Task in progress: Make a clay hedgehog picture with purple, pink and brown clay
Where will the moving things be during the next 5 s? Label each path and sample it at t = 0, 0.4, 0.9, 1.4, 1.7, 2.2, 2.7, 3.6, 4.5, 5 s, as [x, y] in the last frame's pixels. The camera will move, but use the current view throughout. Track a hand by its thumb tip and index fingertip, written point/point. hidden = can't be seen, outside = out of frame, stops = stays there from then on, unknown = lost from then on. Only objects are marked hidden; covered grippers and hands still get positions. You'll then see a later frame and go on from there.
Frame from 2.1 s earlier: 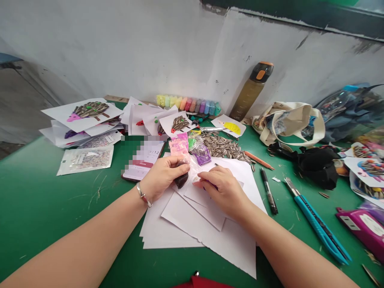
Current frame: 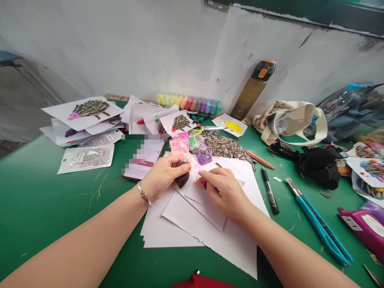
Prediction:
white card with purple and pink clay hedgehog: [207, 189] [207, 189] [207, 189] [207, 189] [207, 189] [207, 189] [207, 189] [215, 184] [216, 185] [221, 199]
left hand: [195, 167]/[192, 170] [196, 166]/[189, 172] [196, 166]/[188, 173] [196, 166]/[188, 172] [197, 166]/[189, 171] [197, 166]/[190, 172] [196, 167]/[190, 170] [196, 165]/[192, 168] [194, 158]/[188, 168] [199, 165]/[192, 172]
right hand: [211, 183]/[197, 181] [209, 186]/[196, 179] [218, 191]/[197, 184] [217, 189]/[198, 182] [218, 188]/[199, 179] [218, 187]/[199, 180] [218, 187]/[199, 180] [199, 207]/[205, 207] [208, 210]/[209, 213] [214, 218]/[221, 230]

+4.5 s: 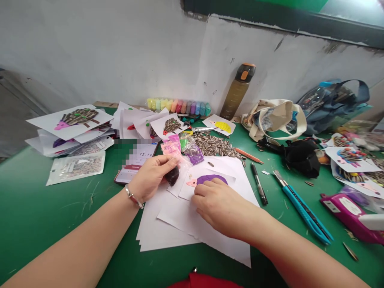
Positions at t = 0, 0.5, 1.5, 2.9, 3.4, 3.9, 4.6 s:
dark brown clay in a clear bag: [173, 174] [175, 180] [174, 177] [190, 189] [188, 192] [184, 171] [188, 178]
white card with purple and pink clay hedgehog: [207, 183] [211, 195] [206, 189] [210, 192] stops
left hand: [184, 159]/[180, 169] [188, 165]/[183, 172] [184, 162]/[184, 169] [198, 177]/[200, 183] [199, 179]/[198, 191] [189, 164]/[188, 171] [194, 171]/[191, 184]
right hand: [201, 208]/[202, 211] [207, 214]/[214, 225] [216, 177]/[201, 175] [205, 180]/[208, 191] [203, 187]/[205, 193] [215, 164]/[210, 178] [210, 176]/[210, 181]

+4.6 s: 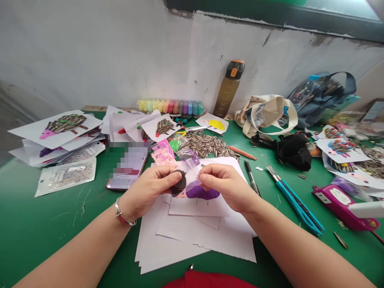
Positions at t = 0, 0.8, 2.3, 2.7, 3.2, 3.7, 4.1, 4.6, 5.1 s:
dark brown clay in a clear bag: [179, 182] [175, 182] [179, 186] [179, 186] [179, 185] [178, 183] [179, 186] [182, 189] [176, 179]
left hand: [184, 174]/[182, 187] [180, 168]/[175, 182] [187, 180]/[182, 184] [190, 180]/[184, 183] [188, 179]/[184, 181] [188, 179]/[184, 181] [190, 181]/[187, 182] [193, 184]/[191, 185] [185, 172]/[184, 172]
right hand: [200, 177]/[201, 183] [198, 185]/[202, 191] [199, 183]/[204, 187] [198, 185]/[197, 186] [195, 183]/[194, 184] [201, 180]/[189, 177] [198, 182]/[189, 181] [196, 185]/[192, 185] [202, 176]/[200, 178]

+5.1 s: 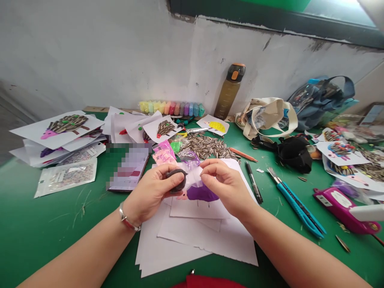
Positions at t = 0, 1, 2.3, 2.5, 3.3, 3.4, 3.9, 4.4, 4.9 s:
dark brown clay in a clear bag: [178, 180] hidden [151, 172] stops
left hand: [187, 173]/[186, 173] [187, 179]/[190, 178] [188, 172]/[191, 185] [188, 173]/[193, 184] [179, 164]/[189, 177] [177, 164]/[182, 175] [178, 180]/[185, 184] stops
right hand: [203, 177]/[202, 179] [189, 180]/[182, 185] [188, 180]/[180, 179] [189, 179]/[183, 180] [190, 176]/[186, 181] [187, 179]/[185, 187] [182, 189]/[184, 194] stops

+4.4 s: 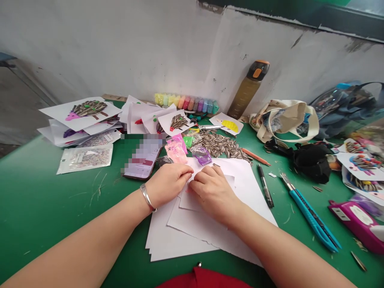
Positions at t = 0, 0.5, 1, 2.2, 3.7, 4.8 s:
right hand: [193, 185]/[196, 190] [193, 182]/[194, 188] [193, 186]/[193, 192] [202, 185]/[191, 192] [199, 187]/[194, 194] [204, 186]/[194, 193]

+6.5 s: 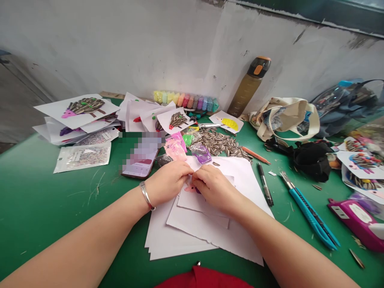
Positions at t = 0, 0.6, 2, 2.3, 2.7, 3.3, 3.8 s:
right hand: [196, 179]/[195, 187] [196, 185]/[190, 191] [206, 184]/[191, 190] [201, 185]/[191, 191] [199, 184]/[190, 191] [206, 185]/[190, 190] [212, 188]/[194, 192]

